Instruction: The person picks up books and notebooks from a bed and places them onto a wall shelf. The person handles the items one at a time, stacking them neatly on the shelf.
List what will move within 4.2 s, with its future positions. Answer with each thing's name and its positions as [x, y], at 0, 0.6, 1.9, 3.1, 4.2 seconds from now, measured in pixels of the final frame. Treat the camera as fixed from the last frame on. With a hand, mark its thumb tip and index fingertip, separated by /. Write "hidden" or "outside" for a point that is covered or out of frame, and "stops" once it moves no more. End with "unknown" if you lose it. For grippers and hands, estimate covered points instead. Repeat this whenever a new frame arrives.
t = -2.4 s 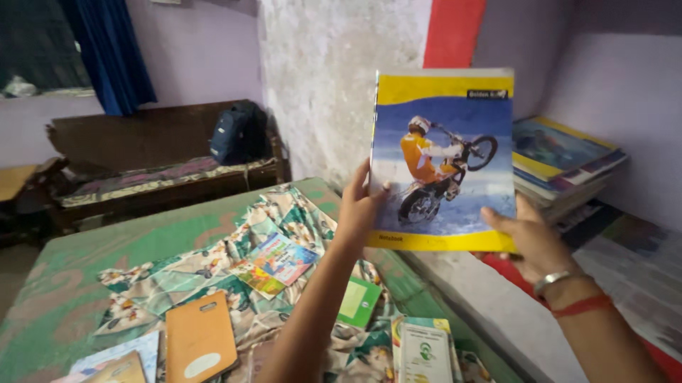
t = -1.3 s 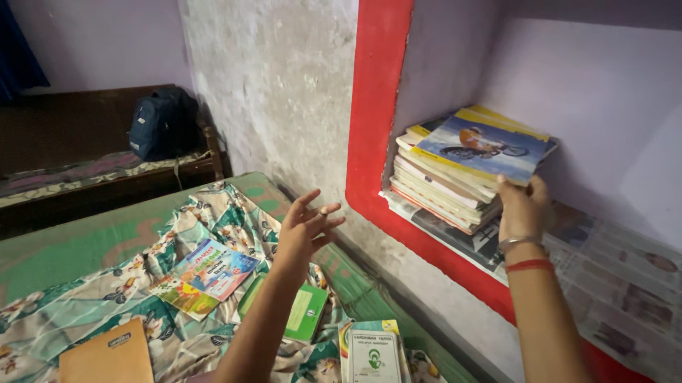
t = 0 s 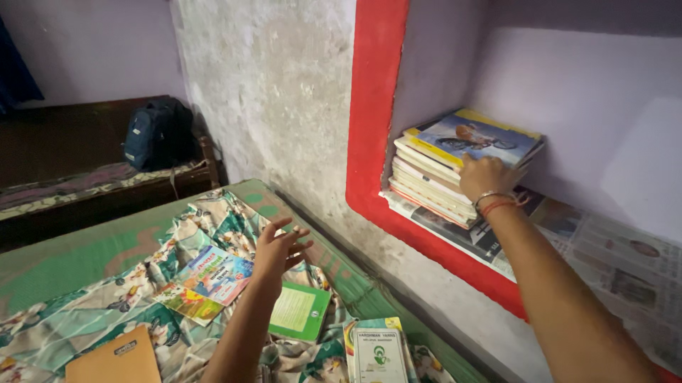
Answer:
blue and yellow motorcycle notebooks: [474, 140] [475, 137] [472, 144] [485, 136] [489, 138]
left hand: [295, 232]/[292, 221] [255, 277]/[251, 272] [448, 227]/[433, 184] [449, 210]/[458, 166] [367, 228]/[393, 174]
right hand: [459, 169]/[466, 161] [459, 160]/[463, 156] [445, 177]/[449, 158] [467, 190]/[493, 158] [431, 219]/[466, 181]

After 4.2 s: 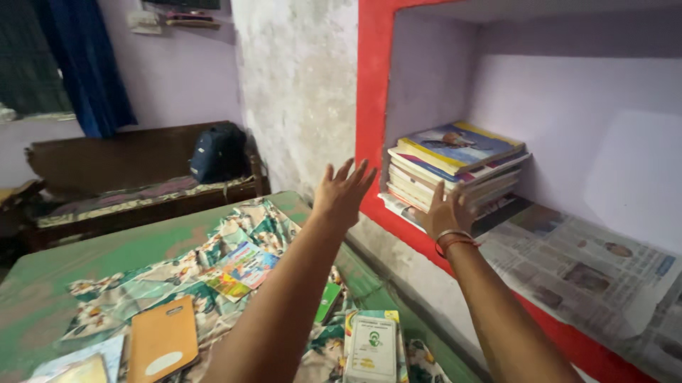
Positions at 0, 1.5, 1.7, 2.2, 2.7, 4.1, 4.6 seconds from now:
left hand: [353, 209]/[372, 167] [448, 184]/[449, 151] [447, 182]/[450, 154] [458, 192]/[459, 168] [448, 214]/[452, 184] [268, 299]/[252, 275] [271, 328]/[256, 313]
right hand: [413, 211]/[444, 180] [449, 187]/[489, 167] [449, 186]/[482, 164] [465, 184]/[483, 174] [453, 185]/[477, 172] [377, 300]/[388, 281] [374, 315]/[379, 293]

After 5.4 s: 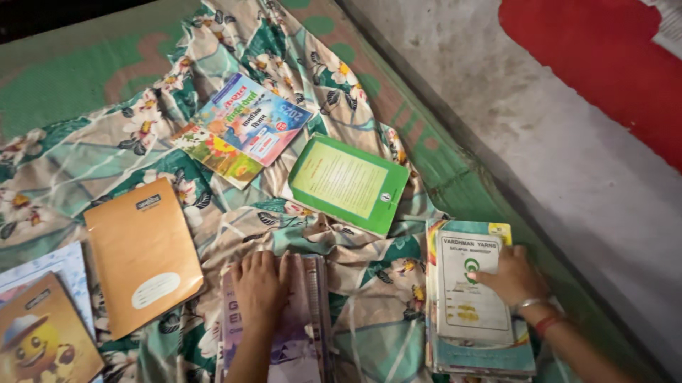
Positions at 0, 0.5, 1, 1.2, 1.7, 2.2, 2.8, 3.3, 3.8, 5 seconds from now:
plain orange notebook: [144, 255] [144, 255] [144, 255] [136, 256] [142, 259] [210, 197] [269, 212] [325, 198] [403, 239] [406, 211]
brown cartoon-cover notebook: [41, 340] [41, 340] [41, 340] [41, 340] [41, 340] [41, 340] [36, 359] [37, 340] [324, 321] [458, 289]
pink sample papers book: [13, 298] [13, 298] [13, 298] [13, 298] [13, 298] [13, 298] [13, 298] outside [267, 285] [337, 281]
pale blue patterned notebook: [51, 271] [51, 271] [51, 271] [51, 271] [51, 271] [51, 271] [51, 271] [33, 272] [351, 231] [391, 285]
left hand: [287, 256]/[271, 261] [286, 253]/[270, 258] [204, 283]/[171, 266] [156, 296]/[117, 292] [147, 296]/[116, 293] [176, 267]/[169, 243] [95, 326]/[72, 314] [83, 310]/[75, 306] [343, 262]/[327, 234] [498, 317]/[487, 258]
right hand: [472, 277]/[501, 256] [412, 245]/[415, 202] [313, 293]/[279, 254] [301, 280]/[281, 257] [298, 271]/[286, 254] [259, 243]/[264, 228] [309, 229]/[308, 226] [355, 212]/[354, 202] [448, 250]/[446, 248] [500, 248]/[484, 244]

